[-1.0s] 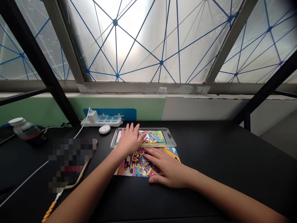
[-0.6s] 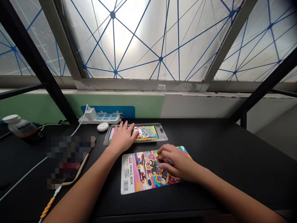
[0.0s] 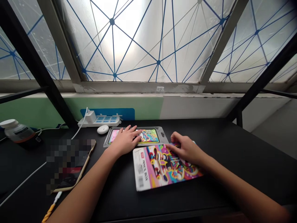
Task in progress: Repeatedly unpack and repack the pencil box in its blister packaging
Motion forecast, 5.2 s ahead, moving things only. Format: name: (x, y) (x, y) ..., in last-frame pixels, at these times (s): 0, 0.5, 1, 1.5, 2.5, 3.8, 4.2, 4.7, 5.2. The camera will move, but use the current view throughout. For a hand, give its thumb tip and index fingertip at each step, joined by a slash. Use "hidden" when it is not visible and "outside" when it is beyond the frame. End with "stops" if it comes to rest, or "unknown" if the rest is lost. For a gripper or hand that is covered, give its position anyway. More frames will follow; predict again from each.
colorful cartoon pencil box: (140, 136) (131, 141) (138, 144) (141, 144) (144, 148) (162, 140) (153, 143) (149, 143) (153, 143)
clear plastic blister tray: (139, 136) (132, 142) (138, 145) (140, 145) (145, 149) (158, 138) (151, 141) stops
printed cardboard backing card: (168, 165) (180, 145) (192, 145) (191, 148) (181, 149) (155, 147) (151, 153) (151, 153) (152, 127)
left hand: (141, 136)/(142, 130) (147, 139)/(144, 131) (150, 142)/(147, 133) (150, 142)/(146, 133) (132, 121)/(137, 126) (145, 146)/(143, 143) (146, 151)/(146, 134) (142, 150)/(145, 131) (150, 147)/(149, 125)
right hand: (166, 145)/(172, 143) (166, 134)/(167, 135) (172, 134)/(175, 137) (171, 134)/(174, 137) (165, 143)/(164, 135) (171, 145)/(169, 144) (164, 155)/(157, 143) (160, 152)/(156, 132) (157, 151)/(160, 128)

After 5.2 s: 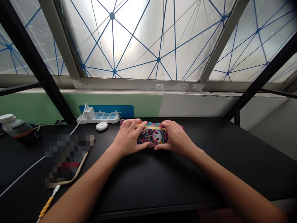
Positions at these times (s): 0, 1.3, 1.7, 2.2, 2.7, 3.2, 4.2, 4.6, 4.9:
colorful cartoon pencil box: (150, 136) (129, 132) (137, 136) (136, 132) (136, 132) (138, 132) (144, 179) (147, 178) (149, 174)
clear plastic blister tray: (150, 136) (136, 135) (140, 137) (142, 135) stops
printed cardboard backing card: (151, 125) (169, 136) (174, 136) (198, 148) (149, 160) (145, 163) stops
left hand: (148, 143)/(147, 122) (146, 147)/(140, 126) (147, 137)/(141, 125) (139, 135)/(136, 126) (144, 137)/(144, 131) (141, 135)/(139, 130) (126, 170)/(130, 156) (127, 174)/(122, 149) (128, 177)/(121, 146)
right hand: (155, 148)/(159, 125) (176, 147)/(170, 138) (150, 150)/(143, 134) (184, 151)/(169, 142) (124, 171)/(120, 164) (153, 135)/(153, 130) (174, 171)/(166, 166) (170, 172)/(164, 155) (172, 150)/(168, 145)

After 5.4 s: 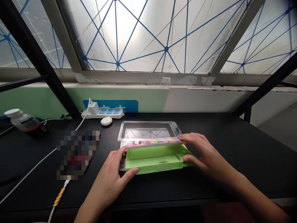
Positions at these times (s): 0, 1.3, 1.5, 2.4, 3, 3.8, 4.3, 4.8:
colorful cartoon pencil box: (157, 157) (148, 159) (151, 160) (157, 153) (147, 129) (142, 128) (142, 128) (134, 132)
clear plastic blister tray: (149, 131) (149, 131) (149, 131) (149, 131) (149, 131) (149, 131) (149, 131) (136, 133)
printed cardboard backing card: (153, 152) (153, 152) (153, 152) (153, 152) (153, 152) (175, 165) (175, 170) (185, 137)
left hand: (133, 165)/(127, 145) (132, 164)/(126, 139) (118, 152)/(127, 146) (134, 162)/(125, 140) (134, 134)/(128, 126) (145, 126)/(140, 119) (144, 127)/(142, 120) (148, 129)/(146, 129)
right hand: (181, 156)/(178, 140) (149, 145)/(151, 142) (157, 171)/(158, 165) (184, 162)/(180, 144) (167, 131)/(162, 125) (170, 164)/(167, 156) (165, 153)/(171, 151) (175, 128)/(180, 131)

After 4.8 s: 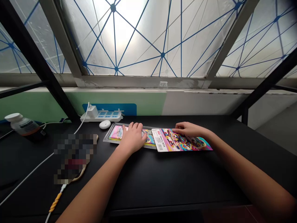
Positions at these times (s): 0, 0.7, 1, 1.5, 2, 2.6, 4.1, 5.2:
colorful cartoon pencil box: (131, 136) (134, 139) (135, 139) (139, 141) (150, 141) hidden (150, 139) (139, 141)
clear plastic blister tray: (132, 137) (137, 139) (138, 141) (141, 142) (150, 143) hidden (149, 140) (138, 143)
printed cardboard backing card: (181, 140) (193, 138) (196, 137) (180, 143) (185, 143) (155, 143) (153, 133) (171, 143)
left hand: (145, 132)/(143, 132) (147, 134)/(145, 133) (147, 134)/(145, 134) (151, 129)/(153, 127) (131, 116)/(133, 117) (145, 130)/(142, 128) (146, 144)/(146, 124) (151, 153)/(142, 132)
right hand: (172, 131)/(178, 134) (174, 130)/(175, 131) (177, 128)/(178, 128) (161, 133)/(163, 133) (173, 138)/(171, 131) (146, 137)/(147, 129) (162, 143)/(160, 133) (178, 160)/(171, 144)

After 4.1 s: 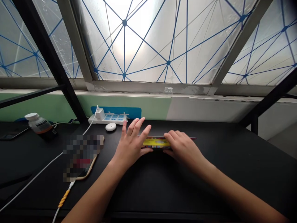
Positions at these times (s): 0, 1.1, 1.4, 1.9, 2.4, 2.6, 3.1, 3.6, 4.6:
colorful cartoon pencil box: (155, 143) (143, 145) (143, 144) (144, 144) (152, 137) (152, 137) (153, 137) (153, 133) (161, 168)
clear plastic blister tray: (155, 144) (143, 145) (144, 144) (144, 144) (153, 136) stops
printed cardboard backing card: (158, 138) (175, 148) (182, 148) (209, 155) (163, 164) (161, 163) (159, 166) stops
left hand: (151, 148)/(151, 129) (156, 157)/(146, 136) (158, 144)/(152, 130) (145, 143)/(140, 132) (153, 137)/(148, 127) (153, 137)/(149, 128) (151, 137)/(147, 132) (143, 137)/(141, 130) (134, 179)/(128, 147)
right hand: (166, 148)/(164, 137) (183, 166)/(175, 149) (155, 167)/(150, 142) (201, 156)/(179, 145) (136, 196)/(133, 162) (135, 186)/(131, 159) (164, 142)/(163, 132) (169, 138)/(168, 133) (178, 149)/(175, 149)

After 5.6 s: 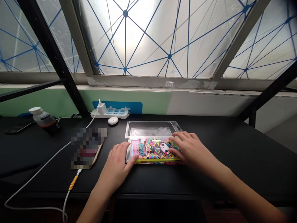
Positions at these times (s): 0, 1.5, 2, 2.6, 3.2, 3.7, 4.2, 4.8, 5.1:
colorful cartoon pencil box: (155, 151) (150, 139) (147, 134) (146, 122) (149, 121) (149, 121) (147, 123) stops
clear plastic blister tray: (154, 129) (154, 129) (154, 129) (154, 129) (154, 129) (154, 129) (145, 131) (144, 136) (144, 136)
printed cardboard backing card: (156, 162) (156, 162) (156, 162) (156, 162) (156, 162) (161, 157) (184, 146) (193, 141) (195, 136)
left hand: (136, 155)/(132, 145) (131, 154)/(131, 137) (140, 163)/(128, 134) (140, 131)/(131, 121) (148, 125)/(140, 118) (148, 123)/(143, 117) (145, 124)/(145, 121) (156, 132)/(155, 123) (157, 133)/(155, 123)

